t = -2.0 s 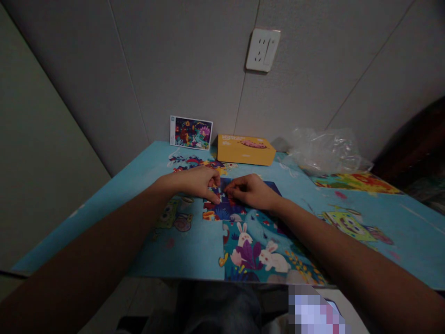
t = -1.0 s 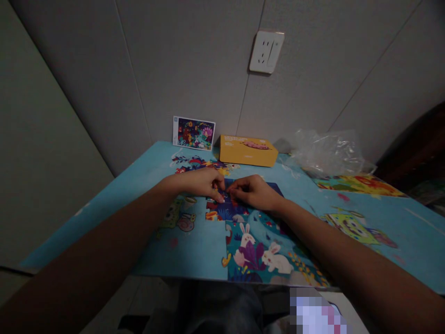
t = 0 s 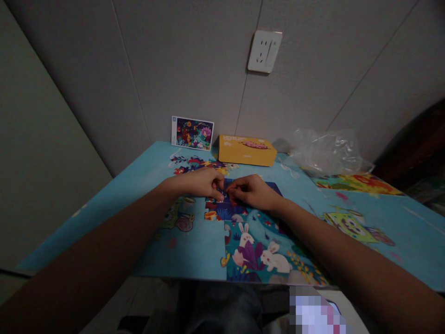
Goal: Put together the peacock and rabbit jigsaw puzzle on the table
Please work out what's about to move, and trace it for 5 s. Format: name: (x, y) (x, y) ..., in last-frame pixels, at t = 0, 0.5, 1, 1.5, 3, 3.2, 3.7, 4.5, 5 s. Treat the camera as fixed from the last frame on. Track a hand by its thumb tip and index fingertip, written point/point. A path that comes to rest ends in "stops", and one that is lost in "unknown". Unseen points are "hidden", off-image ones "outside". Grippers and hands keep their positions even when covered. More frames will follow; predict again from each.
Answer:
dark blue patterned puzzle piece: (222, 194) (221, 193) (221, 192) (222, 192) (218, 194) (215, 197) (215, 196) (213, 189) (204, 210)
left hand: (221, 200)/(220, 192) (221, 203)/(220, 192) (220, 201)/(219, 191) (224, 202)/(215, 189) (217, 186)/(220, 187) (217, 190)/(219, 190) (218, 190)/(220, 191) (214, 181)/(216, 184) (214, 206)/(213, 208)
right hand: (231, 193)/(228, 197) (231, 193)/(227, 197) (231, 194)/(227, 198) (230, 194)/(227, 198) (233, 187)/(230, 190) (230, 197)/(225, 199) (230, 209)/(221, 208) (228, 217)/(221, 207) (233, 215)/(230, 215)

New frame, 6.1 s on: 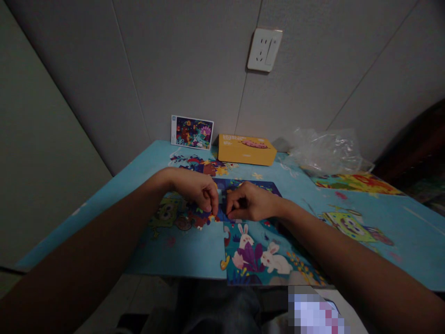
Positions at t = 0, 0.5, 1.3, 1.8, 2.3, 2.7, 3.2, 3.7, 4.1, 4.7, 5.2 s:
dark blue patterned puzzle piece: (201, 217) (202, 216) (216, 192) (215, 191) (214, 190) (213, 188) (202, 195) (202, 203) (198, 203) (196, 207) (200, 191)
left hand: (209, 214)/(214, 218) (209, 211)/(215, 214) (219, 187)/(224, 182) (207, 207)/(225, 179) (211, 202)/(225, 178) (214, 200)/(220, 183) (204, 193)/(194, 194) (200, 201)/(193, 198) (194, 200)/(191, 200) (193, 201)/(188, 202) (194, 188)/(193, 188)
right hand: (230, 218)/(228, 218) (226, 212)/(228, 204) (223, 192)/(228, 196) (222, 190)/(228, 197) (221, 193)/(226, 196) (221, 189)/(225, 196) (223, 189)/(225, 194) stops

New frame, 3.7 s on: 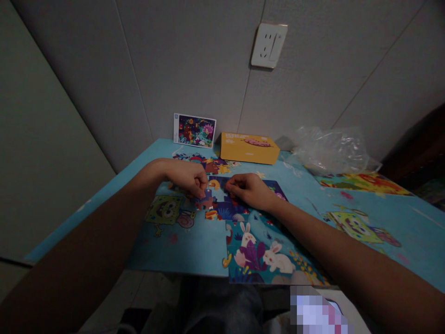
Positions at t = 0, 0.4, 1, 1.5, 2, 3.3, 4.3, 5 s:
dark blue patterned puzzle piece: (204, 201) (200, 201) (198, 204) (202, 189) (204, 193) (234, 166) (241, 174) (241, 168)
left hand: (202, 199)/(195, 196) (197, 198)/(193, 198) (195, 199)/(190, 199) (196, 186)/(195, 186) (203, 191)/(198, 191) (221, 168)/(220, 165) (209, 168)/(209, 160) (207, 155)/(209, 150)
right hand: (226, 188)/(227, 193) (227, 188)/(228, 194) (227, 188)/(229, 194) (227, 189)/(229, 195) (227, 190)/(228, 195) (235, 174)/(238, 183) (247, 173)/(246, 181) (247, 169)/(246, 175)

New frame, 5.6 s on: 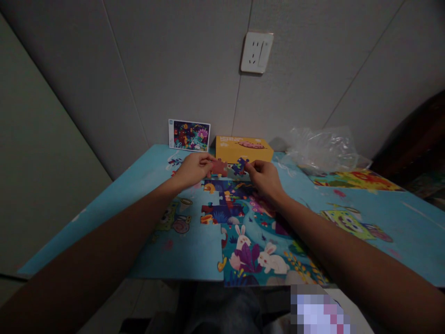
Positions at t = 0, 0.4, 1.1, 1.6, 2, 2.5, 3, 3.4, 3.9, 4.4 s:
dark blue patterned puzzle piece: (240, 167) (239, 173) (236, 176) (236, 176) (236, 177) (236, 176) (229, 175) (218, 178) (213, 194) (211, 196)
reddish-brown puzzle piece: (218, 168) (213, 174) (196, 212) stops
left hand: (212, 166)/(218, 164) (211, 169)/(216, 168) (199, 208)/(195, 204) (198, 208)/(195, 205) (196, 209)/(191, 200) (202, 212)/(190, 200) (213, 184)/(209, 178) (215, 177)/(204, 184) (208, 191)/(196, 194) (209, 196)/(197, 197)
right hand: (245, 165)/(246, 174) (246, 169)/(246, 177) (244, 172)/(244, 180) (243, 173)/(244, 181) (243, 172)/(244, 181) (243, 172)/(244, 181) (236, 174)/(235, 182) (225, 179)/(226, 186) (221, 194)/(223, 197) (222, 196)/(223, 199)

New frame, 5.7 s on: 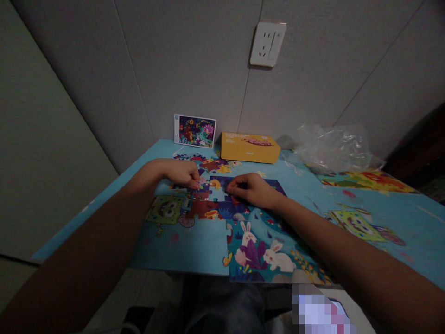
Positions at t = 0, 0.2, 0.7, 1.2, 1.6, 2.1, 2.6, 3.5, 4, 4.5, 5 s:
dark brown puzzle piece: (213, 165) (213, 165) (213, 165) (213, 165) (213, 165) (213, 165) (214, 164) (226, 169) (234, 154) (236, 158) (237, 156)
left hand: (197, 190)/(185, 186) (196, 190)/(185, 187) (200, 200)/(202, 188) (199, 171)/(199, 168) (204, 170)/(195, 162) (190, 158)/(189, 162) (214, 173)/(208, 166) (216, 176)/(220, 177) (222, 175)/(229, 166) (222, 172)/(228, 168) (221, 173)/(231, 170)
right hand: (228, 191)/(230, 196) (228, 191)/(230, 197) (228, 190)/(230, 196) (231, 189)/(231, 193) (238, 180)/(239, 186) (239, 180)/(239, 185) (236, 180)/(238, 186) (234, 187)/(231, 189) (237, 173)/(238, 180) (239, 177)/(238, 182) (240, 178)/(239, 183)

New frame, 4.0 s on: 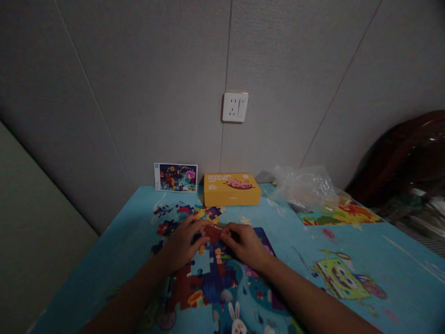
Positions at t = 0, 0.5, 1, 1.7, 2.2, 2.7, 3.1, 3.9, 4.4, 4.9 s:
dark brown puzzle piece: (213, 233) (215, 237) (215, 237) (229, 221) (234, 225) (226, 228) (229, 225) (230, 221) (233, 221) (231, 228)
red and blue puzzle piece: (167, 228) (167, 228) (167, 228) hidden hidden (179, 217) (182, 214) (187, 219) (185, 224) hidden
left hand: (206, 238)/(212, 225) (205, 235)/(211, 229) (204, 238)/(215, 234) (177, 217)/(174, 212) unknown
right hand: (221, 235)/(223, 241) (223, 239)/(223, 244) (225, 239)/(224, 245) (234, 221)/(233, 225) (230, 222)/(233, 222) (233, 221)/(232, 226) (236, 219)/(234, 222) (236, 219)/(236, 222) (238, 221)/(239, 210) (230, 226)/(227, 221)

